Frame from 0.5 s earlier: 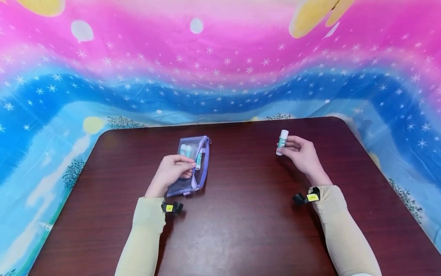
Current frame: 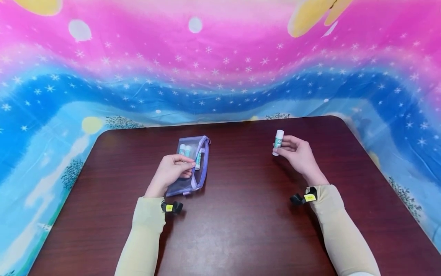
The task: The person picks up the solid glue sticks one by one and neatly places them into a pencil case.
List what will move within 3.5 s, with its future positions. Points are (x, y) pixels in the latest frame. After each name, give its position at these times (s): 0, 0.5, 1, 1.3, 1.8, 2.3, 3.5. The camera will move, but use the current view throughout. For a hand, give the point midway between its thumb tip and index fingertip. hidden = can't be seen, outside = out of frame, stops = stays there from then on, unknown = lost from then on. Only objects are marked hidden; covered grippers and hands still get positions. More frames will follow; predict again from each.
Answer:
white glue stick with green label: (278, 143) (273, 145) (265, 148) (260, 146) (243, 142) (226, 143) (199, 158)
right hand: (278, 144) (273, 147) (266, 149) (261, 147) (244, 143) (227, 145) (204, 156)

